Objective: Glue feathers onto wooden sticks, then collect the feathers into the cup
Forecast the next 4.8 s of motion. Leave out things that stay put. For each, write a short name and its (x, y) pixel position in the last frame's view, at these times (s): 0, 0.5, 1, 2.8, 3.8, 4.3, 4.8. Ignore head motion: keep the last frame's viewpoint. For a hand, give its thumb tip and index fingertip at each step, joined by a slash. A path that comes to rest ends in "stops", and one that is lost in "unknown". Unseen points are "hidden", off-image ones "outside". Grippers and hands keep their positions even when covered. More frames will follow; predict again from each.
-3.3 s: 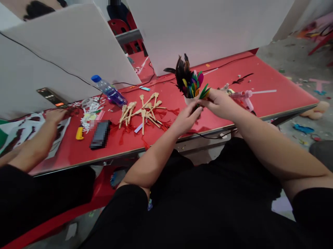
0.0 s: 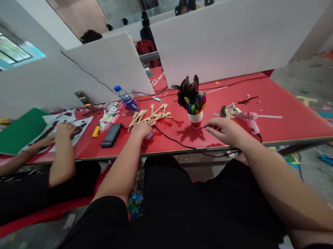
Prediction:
bunch of wooden sticks with red tassels: (150, 117) (146, 120) (142, 123) (141, 125) (145, 118) (141, 122) (135, 117)
right hand: (206, 129)/(203, 130) (201, 147)/(200, 146) (202, 153)/(201, 150) (199, 158)/(198, 156) stops

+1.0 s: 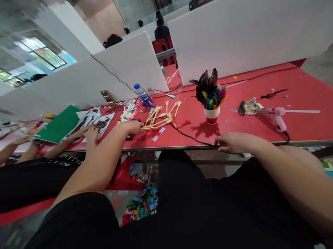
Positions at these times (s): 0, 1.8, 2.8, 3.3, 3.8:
bunch of wooden sticks with red tassels: (159, 118) (158, 120) (162, 114) (158, 118) (153, 113)
left hand: (146, 134)/(142, 132) (155, 134)/(150, 129) (170, 122)/(165, 117) (163, 125)/(159, 119) (161, 116)/(158, 113)
right hand: (219, 149)/(217, 147) (215, 154)/(214, 152) stops

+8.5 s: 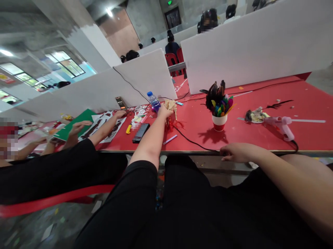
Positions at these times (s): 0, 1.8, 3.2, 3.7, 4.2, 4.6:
bunch of wooden sticks with red tassels: (170, 107) (191, 114) (180, 94) (185, 102) (189, 109) (189, 109)
left hand: (175, 112)/(166, 106) (199, 115)/(196, 112) (187, 101)/(179, 88) unknown
right hand: (222, 160)/(222, 158) (194, 114)/(193, 112) (200, 141)/(196, 124) (209, 157)/(206, 157) (211, 150)/(207, 150) (215, 144)/(223, 142)

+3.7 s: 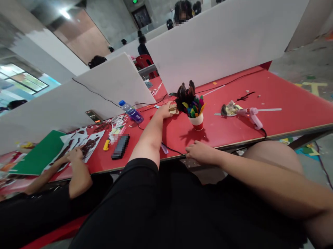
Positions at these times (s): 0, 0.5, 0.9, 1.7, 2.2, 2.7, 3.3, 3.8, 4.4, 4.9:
red and white paper cup of feathers: (197, 122) (197, 122) (197, 122) (202, 101) (200, 99) stops
bunch of wooden sticks with red tassels: (162, 106) (168, 112) stops
right hand: (193, 159)/(190, 159) (193, 151)/(191, 152) (197, 144)/(204, 142) (199, 102)/(204, 91) (202, 117)/(206, 110) unknown

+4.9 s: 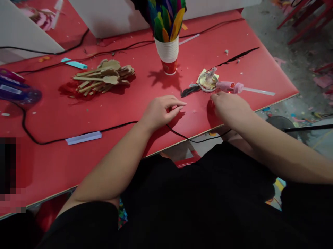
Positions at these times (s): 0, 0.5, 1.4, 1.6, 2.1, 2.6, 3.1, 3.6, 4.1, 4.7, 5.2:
left hand: (181, 108)/(186, 107) (185, 119)/(192, 107) (190, 107)/(185, 108) (188, 104)/(187, 98) (185, 102)/(186, 101) (185, 105)/(185, 94) (183, 108)/(184, 81) (178, 100)/(180, 89) (179, 103)/(182, 98) (179, 105)/(182, 103) (180, 105)/(182, 104)
right hand: (211, 106)/(208, 106) (195, 125)/(181, 121) (191, 116)/(183, 102) (184, 116)/(177, 101) (179, 107)/(179, 101) (184, 101)/(184, 102) (200, 93)/(198, 96) unknown

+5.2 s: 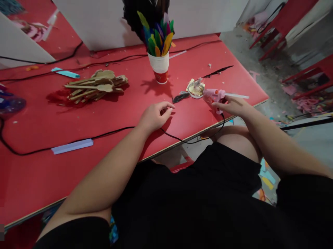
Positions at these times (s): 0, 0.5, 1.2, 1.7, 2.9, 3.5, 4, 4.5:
pink hot glue gun: (217, 97) (228, 91) (228, 87) (226, 91) (223, 93) (220, 95) (220, 90) hidden
left hand: (173, 110)/(175, 109) (174, 113)/(176, 112) (174, 114)/(176, 113) (174, 115)/(177, 114) stops
right hand: (213, 106)/(218, 105) (220, 96)/(222, 98) (222, 94)/(221, 93) (220, 99)/(221, 97) (215, 101)/(220, 100) (216, 103)/(221, 103) (216, 92)/(218, 98) unknown

